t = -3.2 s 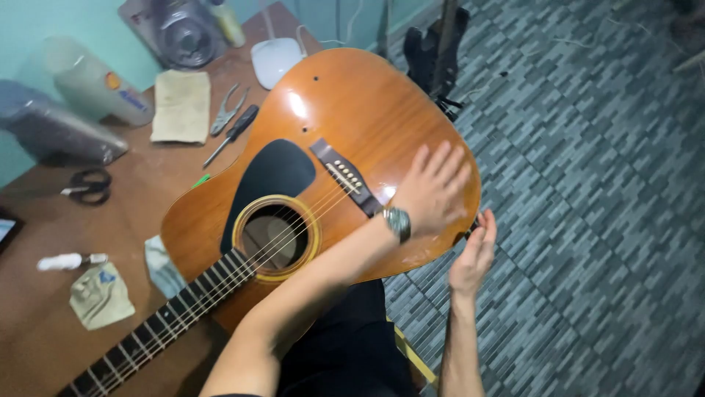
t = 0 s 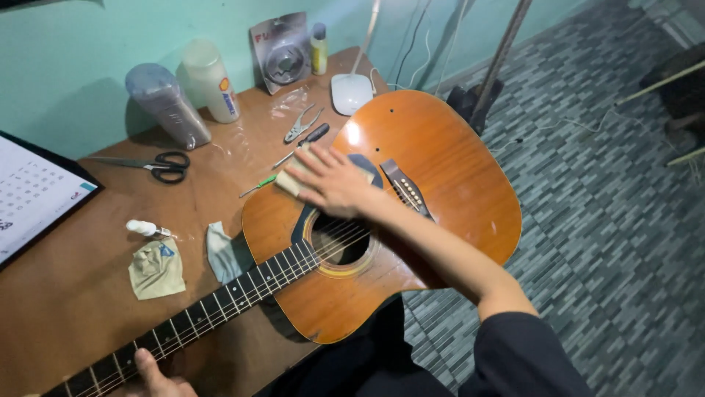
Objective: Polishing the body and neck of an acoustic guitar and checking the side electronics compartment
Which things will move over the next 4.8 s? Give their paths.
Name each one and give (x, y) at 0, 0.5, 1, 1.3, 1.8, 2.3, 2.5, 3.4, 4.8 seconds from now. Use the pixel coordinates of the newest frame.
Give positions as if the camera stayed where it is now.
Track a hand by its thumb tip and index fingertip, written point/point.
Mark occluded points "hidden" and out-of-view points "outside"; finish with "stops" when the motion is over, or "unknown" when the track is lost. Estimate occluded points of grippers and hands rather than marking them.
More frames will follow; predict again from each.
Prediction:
folded beige polishing cloth: (300, 179) (480, 166) (448, 153) (400, 115) (509, 194) (340, 298) (471, 252) (441, 250) (341, 312)
right hand: (297, 194)/(284, 165) (470, 175)/(478, 153) (433, 157)/(435, 135) (387, 124)/(384, 103) (502, 199)/(509, 177) (329, 324)/(326, 287) (450, 263)/(462, 240) (418, 252)/(434, 226) (317, 324)/(313, 300)

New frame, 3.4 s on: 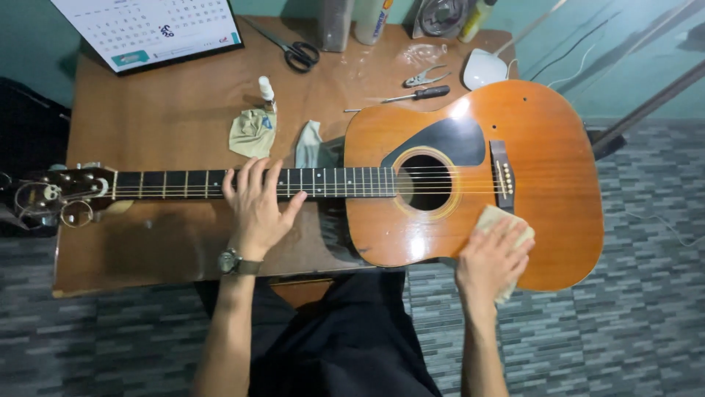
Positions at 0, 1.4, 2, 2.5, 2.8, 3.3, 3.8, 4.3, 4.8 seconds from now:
folded beige polishing cloth: (502, 243) (393, 244) (386, 231) (454, 248) (473, 248) (475, 227) (495, 236) (463, 239) (547, 217)
right hand: (479, 234)/(506, 219) (369, 240)/(378, 216) (357, 229)/(373, 199) (430, 242)/(437, 230) (459, 250)/(474, 233) (456, 220)/(478, 205) (475, 241)/(484, 217) (445, 234)/(473, 216) (529, 210)/(555, 196)

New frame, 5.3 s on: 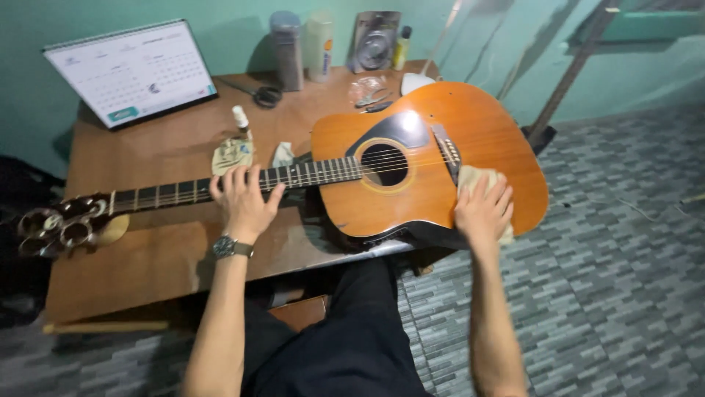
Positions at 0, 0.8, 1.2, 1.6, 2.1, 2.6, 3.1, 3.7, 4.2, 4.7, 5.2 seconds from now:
folded beige polishing cloth: (483, 195) (451, 208) (475, 134) (469, 137) (461, 124) (476, 143) (459, 113) (477, 108) (344, 118) (414, 109) (313, 120)
left hand: (283, 186)/(259, 167) (236, 183)/(216, 173) (194, 188)/(171, 181) (193, 186)/(170, 182) (194, 185)/(172, 182) (194, 188)/(172, 183) (194, 185)/(172, 182) (195, 187)/(173, 182) (196, 188)/(173, 182) (195, 187)/(173, 181) (196, 190)/(166, 181)
right hand: (465, 189)/(484, 175) (435, 208)/(451, 191) (461, 131)/(465, 117) (456, 138)/(459, 122) (449, 123)/(452, 109) (464, 145)/(464, 129) (447, 110)/(452, 98) (464, 101)/(475, 93) (337, 128)/(339, 108) (403, 110)/(413, 93) (307, 132)/(302, 113)

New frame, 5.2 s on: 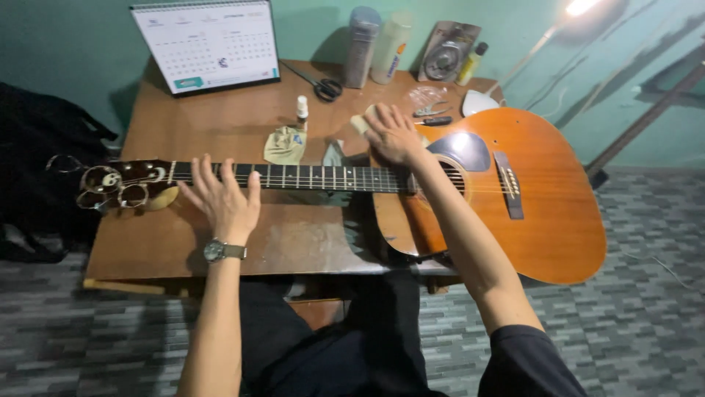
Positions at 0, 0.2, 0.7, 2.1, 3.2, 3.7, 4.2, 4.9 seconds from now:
folded beige polishing cloth: (374, 124) (350, 133) (367, 158) (339, 226) (329, 183) (208, 166) (207, 162) (270, 167)
orange acoustic guitar: (474, 182) (471, 185) (469, 185) (459, 190) stops
left hand: (254, 175)/(228, 160) (255, 175)/(227, 162) (256, 173)/(228, 160) (247, 175)/(219, 156) (283, 189)/(310, 166) (179, 178)/(188, 159) (189, 195)/(191, 190) (301, 183)/(278, 192)
right hand: (366, 135)/(364, 115) (362, 146)/(346, 119) (378, 161)/(369, 152) (352, 239)/(333, 228) (377, 168)/(384, 156) (366, 174)/(375, 153) stops

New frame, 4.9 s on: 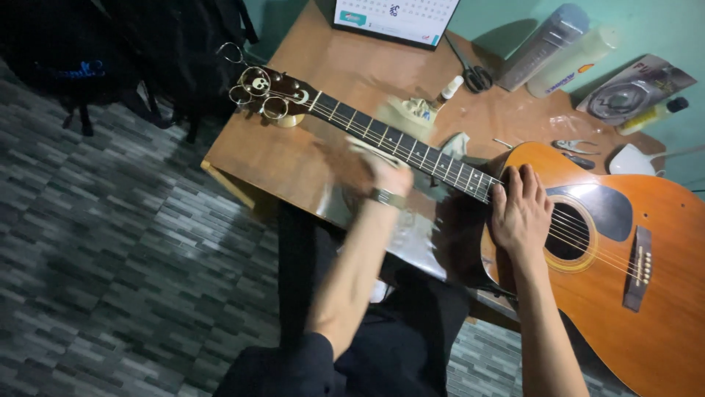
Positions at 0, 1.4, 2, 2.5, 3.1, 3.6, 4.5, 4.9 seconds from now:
folded beige polishing cloth: (391, 132) (316, 116) (322, 111) (315, 129) (460, 178) (462, 207) (460, 208) (479, 206)
orange acoustic guitar: (599, 249) (605, 246) (604, 248) (605, 248) (606, 244) (608, 247) (614, 244) (614, 245)
left hand: (415, 161)/(385, 160) (295, 120)/(303, 114) (281, 105)/(307, 86) (277, 120)/(306, 101) (429, 168)/(450, 160) (451, 216)/(458, 204) (465, 208)/(469, 186) (499, 203)/(488, 191)

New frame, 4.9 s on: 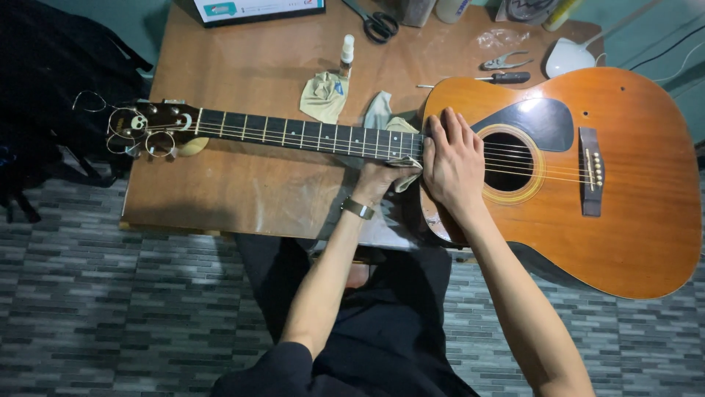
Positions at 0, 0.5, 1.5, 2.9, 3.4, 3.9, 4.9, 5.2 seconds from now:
folded beige polishing cloth: (405, 170) (401, 171) (405, 163) (395, 161) (389, 171) (394, 166) (326, 133) (221, 124)
left hand: (422, 160)/(410, 151) (391, 170)/(397, 171) (430, 161)/(417, 149) (406, 163)/(395, 142) (391, 178)/(389, 164) (396, 167)/(390, 159) (327, 132)/(333, 125) (182, 123)/(193, 108)

